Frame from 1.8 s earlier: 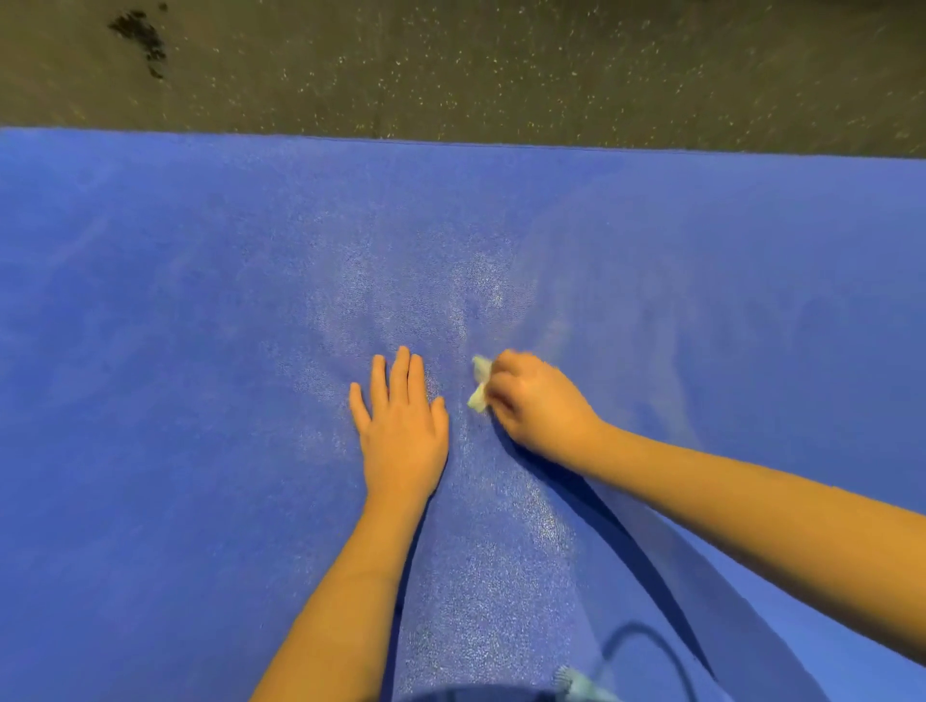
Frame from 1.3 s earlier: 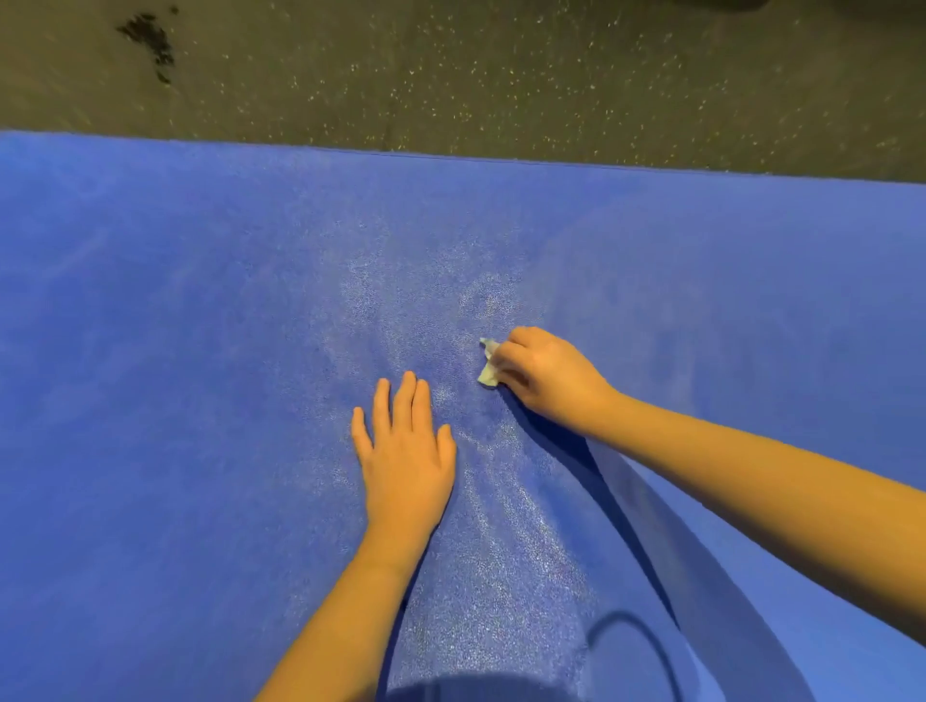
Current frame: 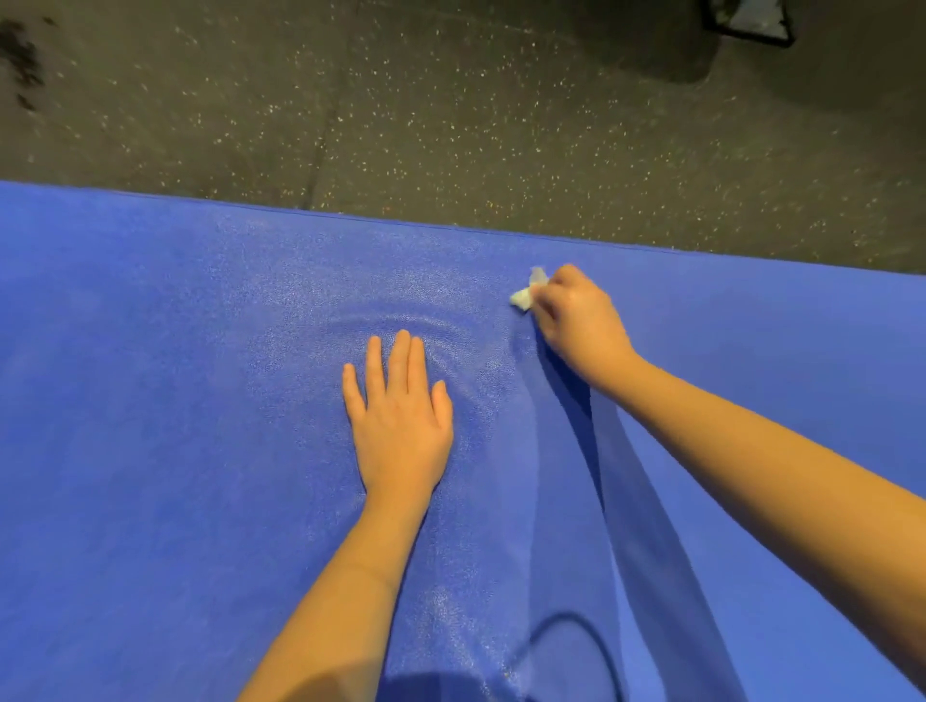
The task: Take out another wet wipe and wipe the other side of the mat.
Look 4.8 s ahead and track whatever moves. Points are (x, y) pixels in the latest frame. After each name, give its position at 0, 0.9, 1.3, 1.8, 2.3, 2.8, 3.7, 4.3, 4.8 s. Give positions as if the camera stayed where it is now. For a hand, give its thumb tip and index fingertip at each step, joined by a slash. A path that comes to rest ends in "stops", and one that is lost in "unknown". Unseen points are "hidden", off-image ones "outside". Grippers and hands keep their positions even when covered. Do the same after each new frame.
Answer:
white wet wipe: (530, 291) (617, 238) (636, 263) (521, 322) (545, 319) (524, 346) (476, 468) (500, 513) (496, 633)
left hand: (432, 381)/(408, 346) (430, 381)/(405, 344) (430, 381)/(405, 344) (431, 380)/(405, 344) (430, 381)/(405, 344) (433, 392)/(411, 357) (418, 462)/(406, 417) (414, 530)/(403, 477) outside
right hand: (537, 298)/(543, 313) (639, 255)/(628, 255) (659, 271)/(654, 264) (524, 342)/(530, 349) (550, 325)/(557, 335) (535, 350)/(538, 359) (483, 473)/(501, 490) (514, 518)/(526, 526) (504, 643)/(511, 652)

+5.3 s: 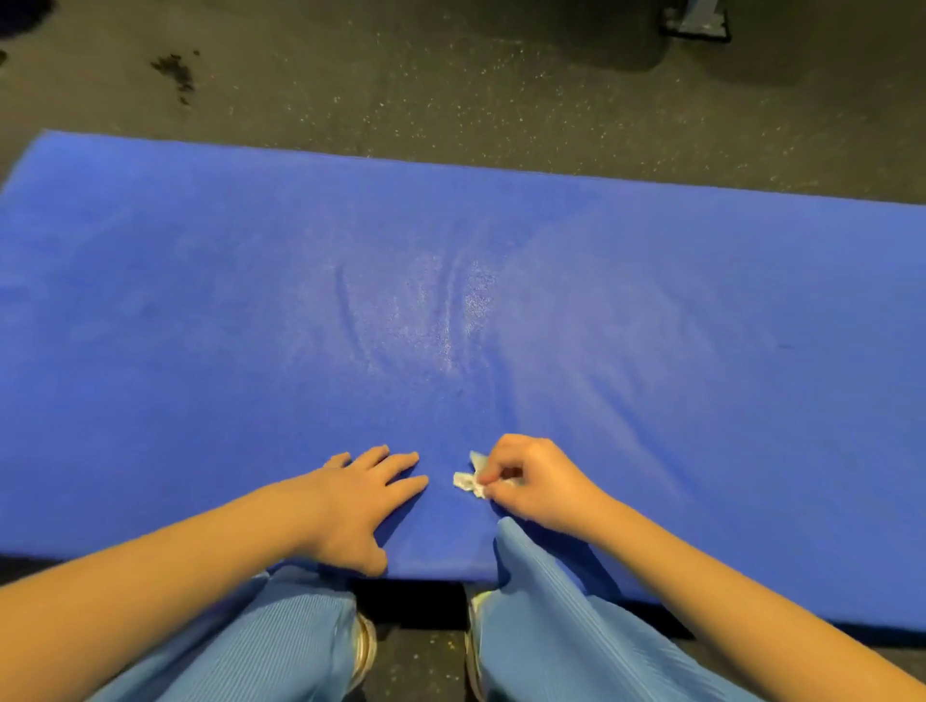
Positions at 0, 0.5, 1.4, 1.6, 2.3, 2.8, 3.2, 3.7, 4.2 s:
white wet wipe: (472, 476) (468, 498) (609, 526) (557, 518) (490, 546) (421, 518) (404, 508) (427, 430) (461, 371)
left hand: (386, 562)/(427, 472) (411, 594)/(433, 474) (394, 566)/(384, 525) (309, 589)/(342, 517) (341, 532)/(336, 504) (374, 465)/(373, 420) stops
right hand: (487, 486)/(482, 490) (481, 504)/(473, 507) (611, 598)/(609, 531) (570, 568)/(561, 517) (505, 554)/(484, 545) (431, 534)/(443, 547) (403, 525)/(415, 534) (435, 431)/(452, 440) (461, 376)/(474, 391)

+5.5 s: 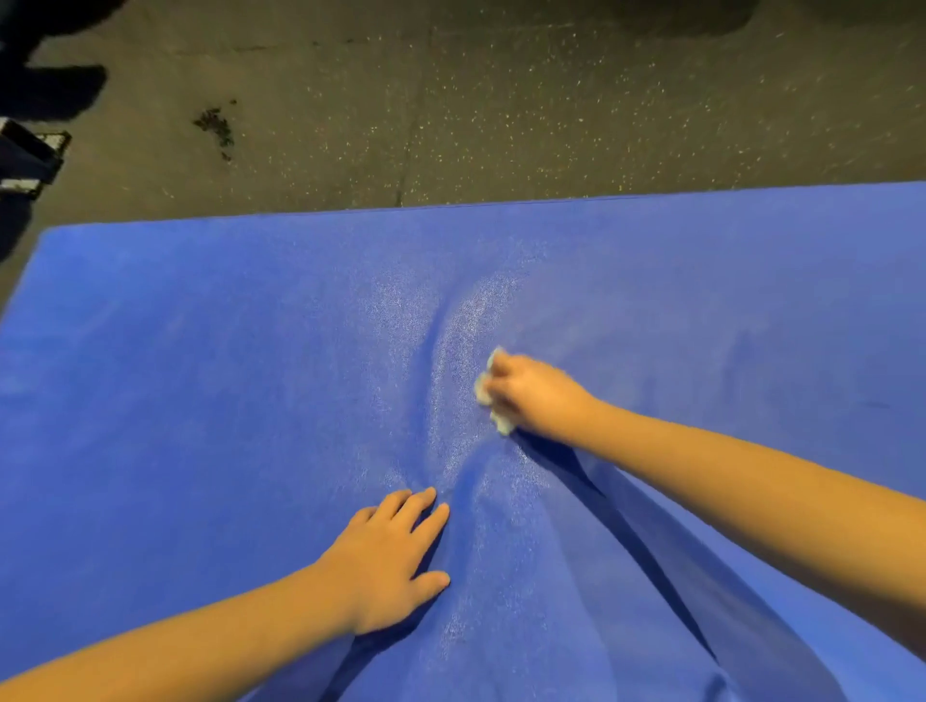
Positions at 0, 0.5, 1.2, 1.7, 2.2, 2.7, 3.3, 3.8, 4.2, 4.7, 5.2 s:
white wet wipe: (489, 391) (522, 386) (532, 272) (528, 303) (572, 250) (642, 185) (587, 269) (582, 258) (596, 271) (599, 290) (576, 329)
left hand: (446, 578)/(450, 496) (469, 374)/(452, 356) (475, 379)/(458, 357) (469, 365)/(457, 352) (492, 297)/(475, 281) (492, 298)/(473, 281) (493, 296)/(473, 278) (491, 296)/(473, 278) (489, 300)/(474, 280) (505, 375)/(489, 353) (498, 379)/(488, 352)
right hand: (496, 399)/(499, 404) (530, 390)/(526, 383) (542, 315)/(514, 290) (542, 336)/(532, 322) (589, 265)/(578, 261) (641, 206)/(641, 184) (601, 306)/(588, 272) (591, 289)/(585, 266) (606, 302)/(593, 277) (623, 317)/(601, 296) (581, 366)/(573, 340)

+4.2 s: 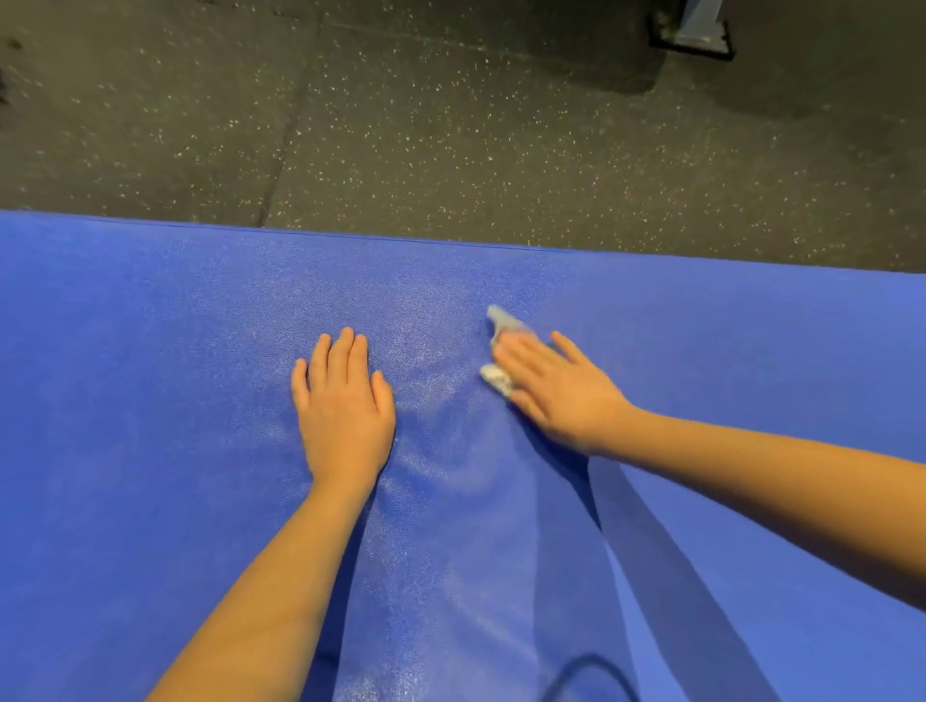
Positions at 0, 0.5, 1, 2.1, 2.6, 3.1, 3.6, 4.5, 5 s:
white wet wipe: (501, 347) (503, 368) (476, 417) (460, 568) (432, 681) (473, 685) outside outside outside
blue gym mat: (456, 499) (456, 499) (456, 499) (456, 499) (456, 499) (456, 499) (456, 499) (456, 499) (473, 546)
left hand: (371, 374)/(353, 343) (386, 476)/(368, 439) (375, 486)/(366, 441) (380, 489)/(372, 436) outside outside outside outside outside
right hand: (511, 390)/(497, 351) (528, 402)/(505, 375) (478, 466)/(471, 428) (450, 577)/(478, 576) (430, 687)/(463, 701) (466, 660)/(488, 666) outside outside outside

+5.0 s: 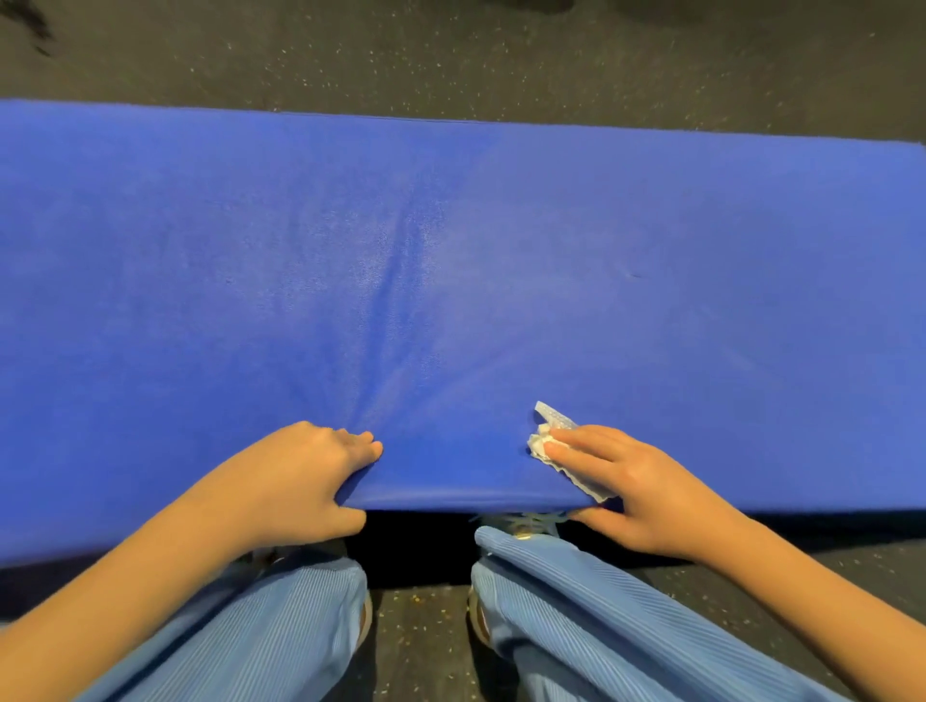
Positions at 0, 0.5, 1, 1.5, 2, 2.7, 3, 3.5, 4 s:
white wet wipe: (551, 437) (423, 437) (400, 443) (352, 400) (348, 392) (375, 334) (396, 277) (351, 306) (378, 235)
blue gym mat: (434, 311) (399, 306) (369, 325) stops
left hand: (356, 510)/(371, 457) (223, 520)/(260, 451) (254, 475)/(264, 456) (282, 413)/(277, 378) (274, 415)/(274, 379) (300, 373)/(298, 340) (305, 371)/(302, 345) (299, 366)/(304, 334) (306, 385)/(306, 344)
right hand: (574, 505)/(537, 442) (462, 495)/(418, 446) (418, 465)/(397, 464) (363, 424)/(362, 422) (364, 420)/(337, 407) (388, 357)/(372, 352) (405, 304)/(389, 285) (370, 332)/(346, 319) (403, 274)/(371, 248)

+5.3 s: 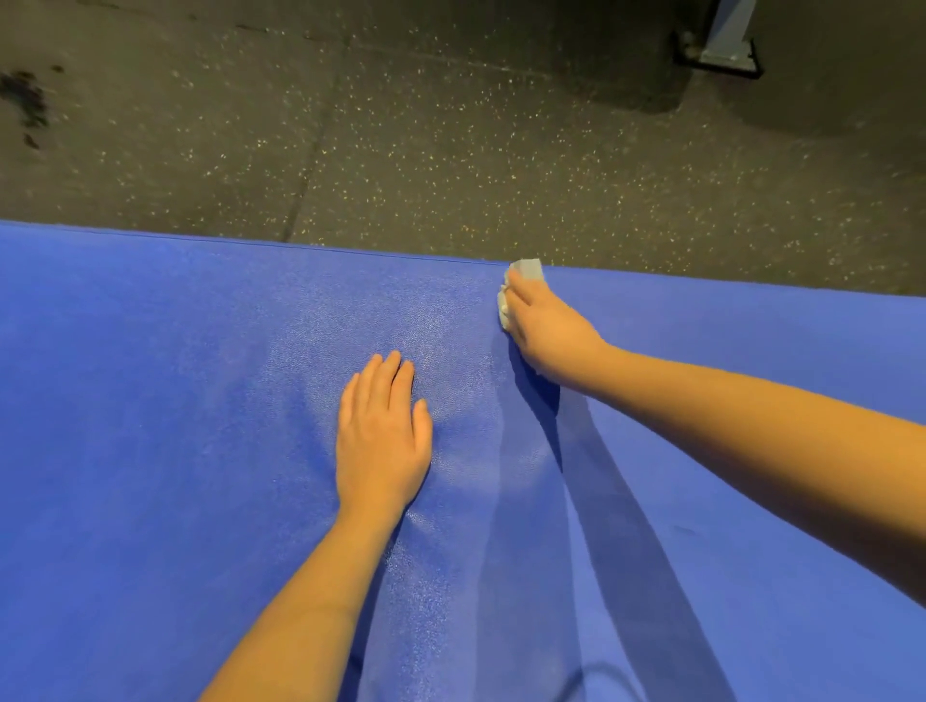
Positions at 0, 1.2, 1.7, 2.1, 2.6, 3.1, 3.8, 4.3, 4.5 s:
white wet wipe: (517, 287) (599, 302) (498, 380) (497, 413) (518, 429) (551, 417) (495, 524) (534, 531) (491, 649)
left hand: (414, 400)/(401, 370) (411, 399)/(399, 368) (412, 400)/(402, 371) (403, 484)/(393, 438) (400, 479)/(392, 433) (382, 530)/(365, 487) (377, 535)/(360, 484) stops
right hand: (519, 331)/(503, 323) (575, 321)/(581, 322) (499, 424)/(496, 402) (501, 452)/(490, 426) (527, 473)/(513, 453) (544, 451)/(543, 418) (508, 581)/(492, 549) (533, 581)/(521, 546) outside/(478, 669)

